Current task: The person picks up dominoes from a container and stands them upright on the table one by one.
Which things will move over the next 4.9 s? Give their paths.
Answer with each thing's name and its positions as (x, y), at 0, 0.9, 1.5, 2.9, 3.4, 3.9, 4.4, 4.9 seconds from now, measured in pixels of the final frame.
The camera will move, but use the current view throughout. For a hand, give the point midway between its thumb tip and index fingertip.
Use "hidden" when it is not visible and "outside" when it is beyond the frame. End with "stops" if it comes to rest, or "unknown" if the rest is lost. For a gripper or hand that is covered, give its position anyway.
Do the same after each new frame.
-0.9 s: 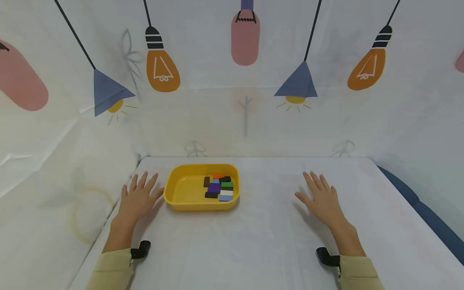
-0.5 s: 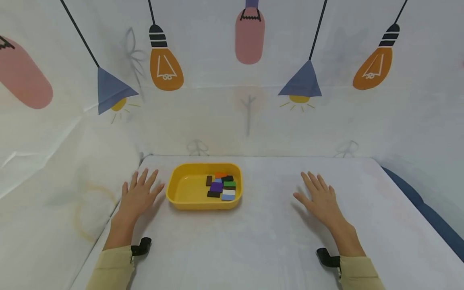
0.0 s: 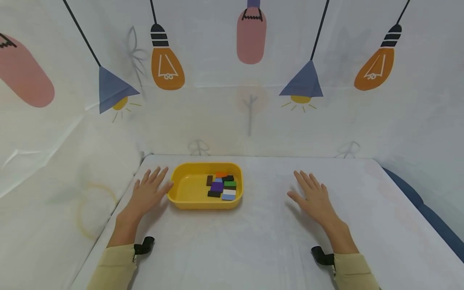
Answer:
left hand: (167, 177) (176, 183) (176, 183) unknown

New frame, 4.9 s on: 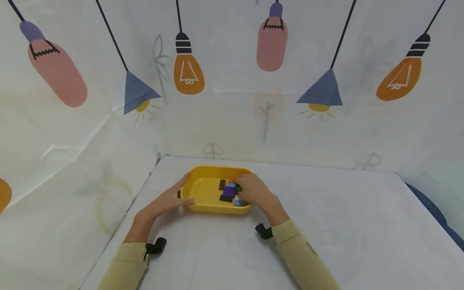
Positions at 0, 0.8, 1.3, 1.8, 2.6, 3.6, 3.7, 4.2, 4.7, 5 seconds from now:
green domino: (240, 189) hidden hidden hidden hidden (240, 182) (240, 181) (247, 174) (255, 170) (259, 170)
right hand: (235, 190) (239, 197) (239, 192) (239, 194) (238, 195) (239, 186) (239, 185) (245, 177) (255, 173) (259, 172)

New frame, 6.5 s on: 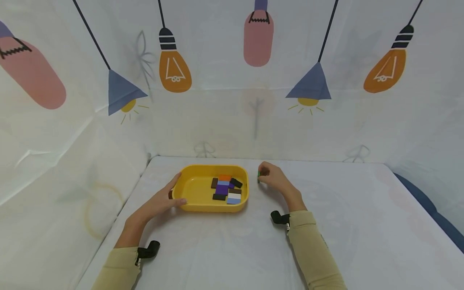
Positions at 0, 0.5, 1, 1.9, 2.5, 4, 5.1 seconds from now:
right hand: (261, 177) (261, 178) (261, 178) (264, 171) (255, 168) (228, 191) (229, 203)

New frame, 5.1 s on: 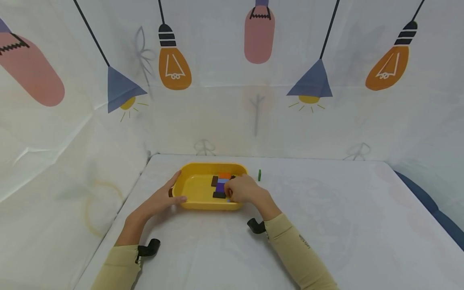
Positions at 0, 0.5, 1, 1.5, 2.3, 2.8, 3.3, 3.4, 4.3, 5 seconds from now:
light blue domino: (233, 199) (233, 199) (233, 199) (230, 199) (228, 192) (228, 185) (231, 181) (233, 180) (245, 171) (254, 167)
right hand: (229, 202) (230, 202) (232, 202) (231, 201) (230, 197) (230, 190) (233, 185) (233, 184) (245, 174) (254, 168)

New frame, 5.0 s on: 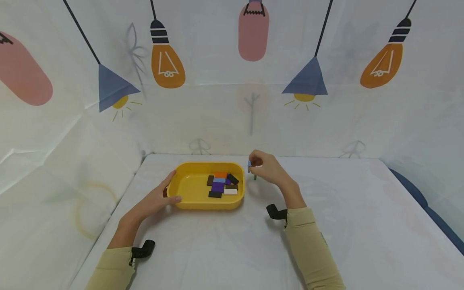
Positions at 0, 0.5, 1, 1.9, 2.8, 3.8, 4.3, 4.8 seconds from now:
light blue domino: (249, 166) (255, 164) (259, 165) (259, 170) stops
right hand: (249, 167) (256, 165) (260, 166) (261, 171) (261, 174) (261, 164) (254, 161) (237, 167)

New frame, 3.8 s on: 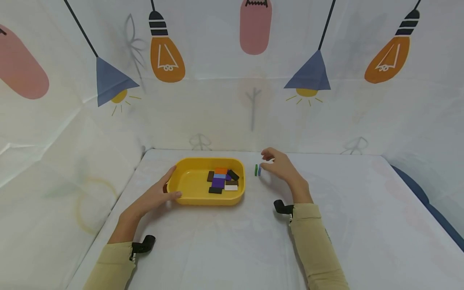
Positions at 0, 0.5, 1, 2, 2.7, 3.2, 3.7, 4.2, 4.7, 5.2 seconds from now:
white domino: (231, 188) (231, 188) (231, 188) (231, 188) (231, 188) (229, 186) (226, 185) (223, 184) (226, 176) (233, 168)
right hand: (262, 160) (254, 158) (238, 164) (224, 183) (225, 192) (229, 193) (228, 192) (226, 189) (228, 180) (234, 171)

